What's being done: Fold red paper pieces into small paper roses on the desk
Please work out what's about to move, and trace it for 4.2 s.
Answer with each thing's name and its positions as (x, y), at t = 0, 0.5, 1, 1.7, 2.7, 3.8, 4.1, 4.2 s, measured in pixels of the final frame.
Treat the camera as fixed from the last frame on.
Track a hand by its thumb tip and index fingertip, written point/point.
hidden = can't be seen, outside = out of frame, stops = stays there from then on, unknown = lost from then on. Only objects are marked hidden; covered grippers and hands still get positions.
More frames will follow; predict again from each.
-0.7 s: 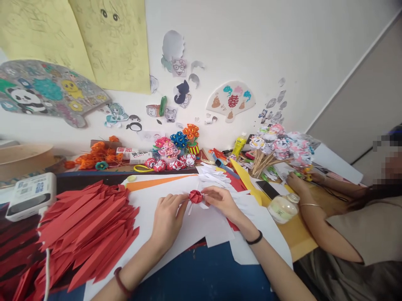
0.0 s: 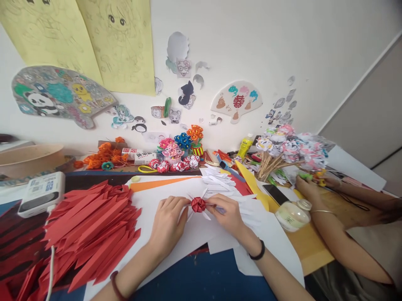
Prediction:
red and white paper rose: (198, 205) (195, 210) (194, 212) stops
left hand: (186, 207)/(191, 204) (200, 215)/(194, 199) (195, 213)/(196, 200) (196, 213)/(195, 200) (191, 213)/(194, 196) (195, 217)/(192, 195) stops
right hand: (208, 204)/(204, 203) (203, 214)/(205, 220) (202, 217)/(206, 224) (202, 216)/(206, 226) (200, 218)/(204, 226) (202, 211)/(200, 214) (203, 211)/(200, 211) (202, 212)/(201, 216)

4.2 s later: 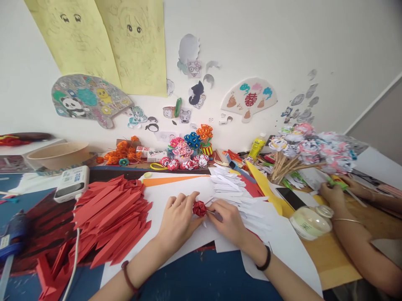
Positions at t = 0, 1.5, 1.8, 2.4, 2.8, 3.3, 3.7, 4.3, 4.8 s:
red and white paper rose: (199, 209) (202, 203) (202, 204) (202, 204) (203, 202) (200, 200) (202, 201) (201, 202) (202, 206)
left hand: (202, 214)/(199, 194) (206, 217)/(206, 213) (203, 217)/(205, 215) (202, 215)/(205, 213) (201, 213)/(206, 211) (198, 212)/(201, 214) (200, 214)/(201, 218) (201, 215)/(200, 221) (203, 221)/(203, 224)
right hand: (209, 210)/(208, 214) (211, 207)/(208, 209) (210, 208)/(209, 212) (211, 207)/(209, 209) (210, 207)/(209, 210) (207, 213)/(207, 208) (207, 214)/(205, 209) (211, 215)/(206, 218) (214, 215)/(209, 223)

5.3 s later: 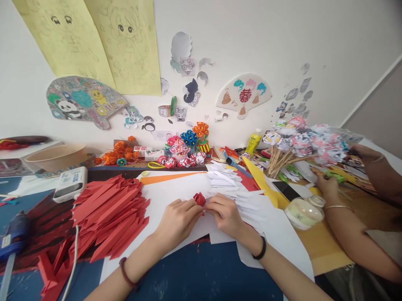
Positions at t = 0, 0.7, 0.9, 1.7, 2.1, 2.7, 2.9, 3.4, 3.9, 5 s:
left hand: (200, 212)/(201, 213) (204, 212)/(202, 215) (202, 210)/(202, 215) (196, 200)/(197, 205) (193, 198)/(194, 204) (192, 197)/(193, 203) (190, 196)/(191, 201) (197, 210)/(199, 206) (191, 215)/(196, 214) (194, 206)/(202, 205)
right hand: (210, 206)/(204, 211) (209, 207)/(204, 212) (209, 206)/(204, 211) (201, 208)/(203, 213) (201, 209)/(199, 213) (201, 213)/(200, 215) (206, 202)/(207, 202) (204, 207)/(206, 213) (202, 209)/(207, 219) (204, 207)/(203, 206)

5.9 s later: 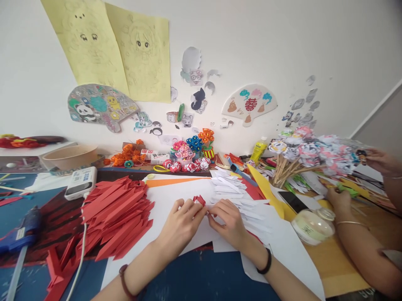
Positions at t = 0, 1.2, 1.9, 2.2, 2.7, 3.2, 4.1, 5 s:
red and white paper rose: (199, 201) (199, 202) (201, 203) (203, 203) (202, 203) (201, 204) (202, 207) (203, 210)
left hand: (199, 214)/(208, 207) (199, 217)/(199, 222) (200, 213)/(200, 215) (198, 215)/(202, 216) (197, 210)/(199, 209) stops
right hand: (211, 212)/(210, 218) (209, 214)/(204, 218) (212, 207)/(207, 214) (213, 207)/(208, 215) (209, 208)/(208, 208) (206, 215)/(207, 220) (208, 219)/(209, 225) (207, 218)/(209, 225)

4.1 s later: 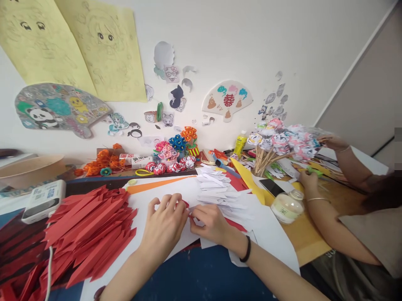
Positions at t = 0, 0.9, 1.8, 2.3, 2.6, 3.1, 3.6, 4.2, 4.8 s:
red and white paper rose: (187, 207) (187, 210) (184, 210) (186, 209) (187, 214) (186, 216) (182, 209) (184, 206) (185, 203)
left hand: (183, 208)/(183, 209) (181, 207)/(184, 211) (184, 207)/(182, 212) (185, 208)/(184, 212) (183, 208)/(184, 215) (182, 207)/(184, 215) (180, 206)/(184, 211) (183, 209)/(184, 209) (175, 204)/(178, 206)
right hand: (193, 217)/(195, 223) (192, 217)/(195, 223) (190, 219)/(193, 226) (192, 218)/(193, 224) (192, 221)/(194, 228) (191, 222)/(195, 229) (193, 224)/(197, 225) (193, 213)/(199, 218) (199, 204)/(200, 209)

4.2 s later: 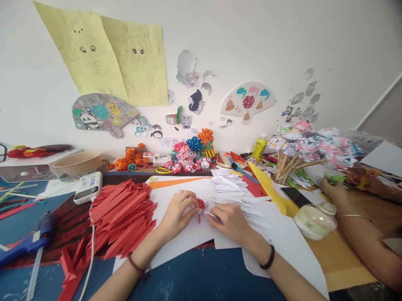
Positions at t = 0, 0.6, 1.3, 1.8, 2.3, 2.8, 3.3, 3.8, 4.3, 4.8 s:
left hand: (199, 208)/(200, 208) (192, 202)/(195, 204) (200, 205)/(198, 209) (198, 203)/(197, 209) (198, 203)/(196, 209) (193, 202)/(194, 206) (192, 202)/(198, 204) (200, 214)/(202, 215) (202, 213)/(208, 210) (200, 212)/(206, 209)
right hand: (208, 213)/(214, 219) (214, 206)/(215, 210) (204, 213)/(212, 214) (206, 212)/(207, 220) (207, 213)/(207, 221) (207, 212)/(209, 205) (205, 216)/(207, 218) (207, 216)/(208, 220) (208, 213)/(205, 211) (208, 211)/(206, 212)

